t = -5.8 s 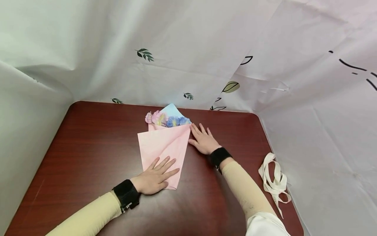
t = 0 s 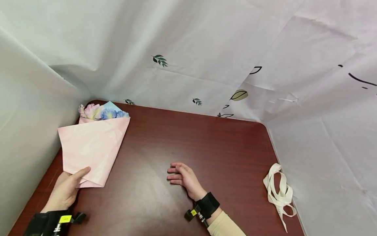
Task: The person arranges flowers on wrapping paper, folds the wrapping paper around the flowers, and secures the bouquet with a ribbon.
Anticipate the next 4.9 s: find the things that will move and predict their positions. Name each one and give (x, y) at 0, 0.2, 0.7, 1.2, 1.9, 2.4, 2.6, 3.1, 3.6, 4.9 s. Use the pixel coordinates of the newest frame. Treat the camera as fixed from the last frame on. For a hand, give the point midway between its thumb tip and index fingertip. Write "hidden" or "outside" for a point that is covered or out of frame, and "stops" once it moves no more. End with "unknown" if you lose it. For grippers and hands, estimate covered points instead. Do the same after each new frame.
cream printed ribbon: (281, 195) (281, 195) (281, 195) (281, 195) (275, 175) (272, 173) (269, 169) (194, 164) (188, 167) (195, 159)
left hand: (85, 165) (65, 165) (70, 163) (99, 156) (114, 140) (116, 141) (120, 140) (182, 156) (177, 162) (165, 157)
right hand: (173, 167) (173, 167) (174, 167) (183, 164) (276, 180) (275, 179) (271, 171) (194, 165) (192, 165) (231, 166)

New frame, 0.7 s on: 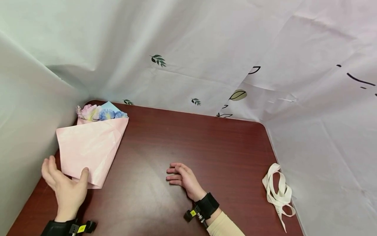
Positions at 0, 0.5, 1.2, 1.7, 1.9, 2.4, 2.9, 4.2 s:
cream printed ribbon: (280, 195) (280, 195) (274, 175) (271, 173) (268, 169) (193, 165) (187, 167) (194, 159)
left hand: (68, 164) (98, 157) (113, 141) (114, 141) (119, 141) (181, 157) (175, 163) (164, 157)
right hand: (173, 167) (182, 165) (275, 180) (274, 179) (270, 171) (193, 165) (191, 165) (230, 166)

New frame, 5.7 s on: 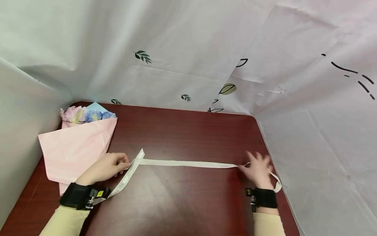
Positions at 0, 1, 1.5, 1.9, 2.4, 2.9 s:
cream printed ribbon: (188, 164) (176, 158) stops
left hand: (128, 166) (117, 204) (52, 174) (60, 176) unknown
right hand: (243, 160) (199, 162) (193, 154) (182, 152) (180, 155) (165, 158)

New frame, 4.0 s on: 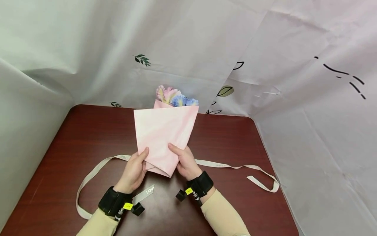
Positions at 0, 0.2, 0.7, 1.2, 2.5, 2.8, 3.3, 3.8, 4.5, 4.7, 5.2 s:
pink paper-wrapped flower bouquet: (166, 130) (173, 130) (180, 128) (182, 129) (182, 132) (184, 137) (185, 142) stops
left hand: (150, 150) (150, 154) (155, 153) (154, 144) (168, 135) (170, 138) (171, 143) (166, 143) (184, 166) (184, 166) (180, 163)
right hand: (169, 141) (175, 142) (180, 141) (182, 142) (178, 148) (183, 152) (188, 154) (194, 150) (194, 152) (188, 159) (188, 167)

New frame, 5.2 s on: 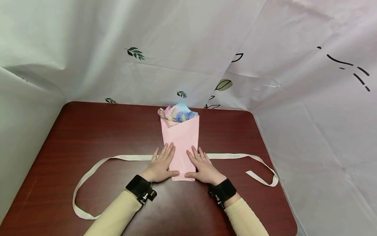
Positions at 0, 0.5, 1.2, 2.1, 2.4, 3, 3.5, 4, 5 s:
pink paper-wrapped flower bouquet: (181, 140) (181, 140) (182, 143) (182, 148) stops
cream printed ribbon: (148, 157) (148, 157) (148, 157) (148, 157) (148, 157) (148, 157) (163, 172) (162, 170) (162, 168)
left hand: (177, 160) (176, 161) (176, 166) (162, 161) (141, 162) (133, 163) (142, 169) (146, 158) (126, 142)

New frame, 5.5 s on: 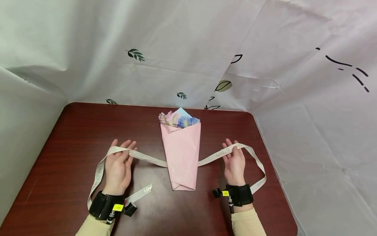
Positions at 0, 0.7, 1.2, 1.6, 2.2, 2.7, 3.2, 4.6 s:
cream printed ribbon: (163, 163) (162, 164) (167, 152) (186, 140) (182, 144) (186, 148) (188, 151) (185, 157)
left hand: (120, 145) (122, 138) (173, 138) (185, 142) (186, 144) (191, 149) (185, 147) (174, 156)
right hand: (238, 144) (234, 140) (193, 144) (181, 147) (185, 144) (189, 136) (194, 132) (202, 159)

